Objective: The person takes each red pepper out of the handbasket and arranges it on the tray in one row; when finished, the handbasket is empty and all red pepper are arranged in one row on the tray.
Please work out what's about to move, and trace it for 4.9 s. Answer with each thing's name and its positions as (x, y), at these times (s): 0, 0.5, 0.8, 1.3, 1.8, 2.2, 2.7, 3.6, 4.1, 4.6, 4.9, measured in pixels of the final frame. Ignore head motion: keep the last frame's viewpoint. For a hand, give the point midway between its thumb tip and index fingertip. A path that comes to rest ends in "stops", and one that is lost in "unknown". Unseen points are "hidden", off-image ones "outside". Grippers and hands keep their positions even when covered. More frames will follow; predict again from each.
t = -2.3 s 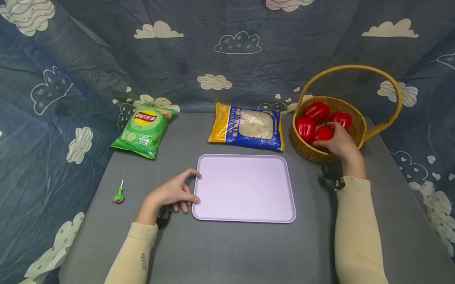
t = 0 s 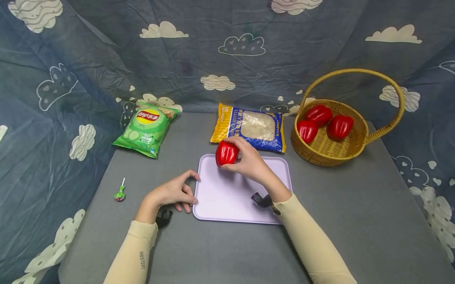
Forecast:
red bell pepper: (227, 154) (210, 165) stops
right hand: (229, 154) (212, 164) (210, 164) (210, 164) (248, 131) (304, 110) (354, 96) (348, 113) (343, 118) stops

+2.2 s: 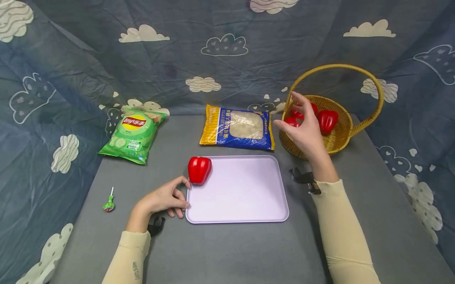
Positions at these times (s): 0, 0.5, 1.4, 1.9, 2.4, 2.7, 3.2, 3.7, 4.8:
red bell pepper: (326, 121) (326, 121) (324, 122) (323, 123) (322, 123) (323, 122) (325, 116) (328, 109) (275, 131)
right hand: (289, 107) (337, 91) (332, 108) (328, 113) (324, 116) (325, 114) (327, 107) (329, 99) (276, 125)

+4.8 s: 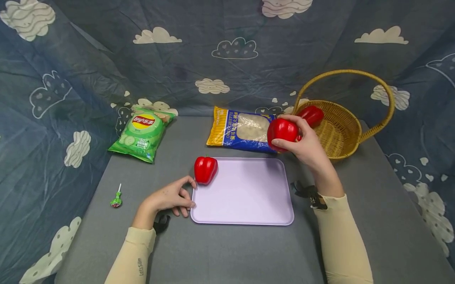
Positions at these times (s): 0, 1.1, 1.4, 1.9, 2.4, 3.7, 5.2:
red bell pepper: (283, 134) (232, 164) (230, 165) stops
right hand: (284, 128) (231, 159) (229, 161) (226, 161) (225, 161) (287, 122) (309, 123)

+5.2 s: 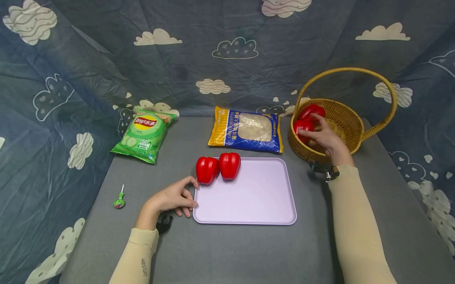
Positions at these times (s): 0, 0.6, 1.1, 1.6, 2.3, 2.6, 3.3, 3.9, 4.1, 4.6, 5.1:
red bell pepper: (304, 129) (304, 129) (304, 130) (306, 130) (310, 125) (307, 125) (282, 143) (264, 155) (259, 158) (255, 162) (253, 164)
right hand: (310, 122) (309, 125) (309, 126) (311, 125) (316, 119) (314, 119) (290, 138) (271, 150) (266, 154) (261, 158) (259, 160)

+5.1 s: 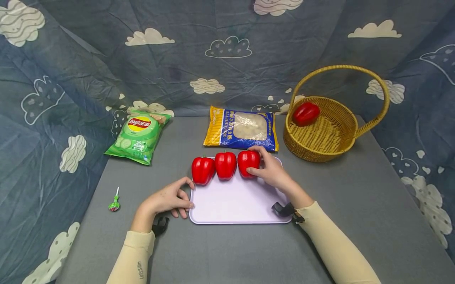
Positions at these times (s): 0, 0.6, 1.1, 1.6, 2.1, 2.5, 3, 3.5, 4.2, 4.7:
right hand: (255, 159) (253, 160) (254, 159) (272, 142) (319, 105) (330, 90) (322, 102) (317, 105) (314, 107) (314, 107)

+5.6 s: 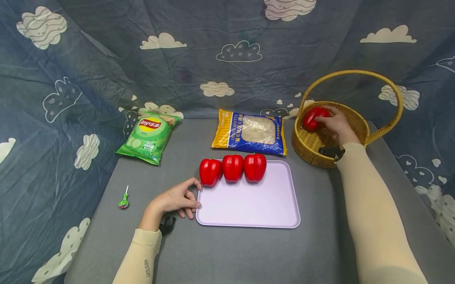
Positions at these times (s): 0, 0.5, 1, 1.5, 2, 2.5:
red bell pepper: (316, 119) (318, 113) (320, 113) (309, 129) (287, 161) hidden
right hand: (324, 111) (325, 106) (327, 105) (316, 123) (294, 153) unknown

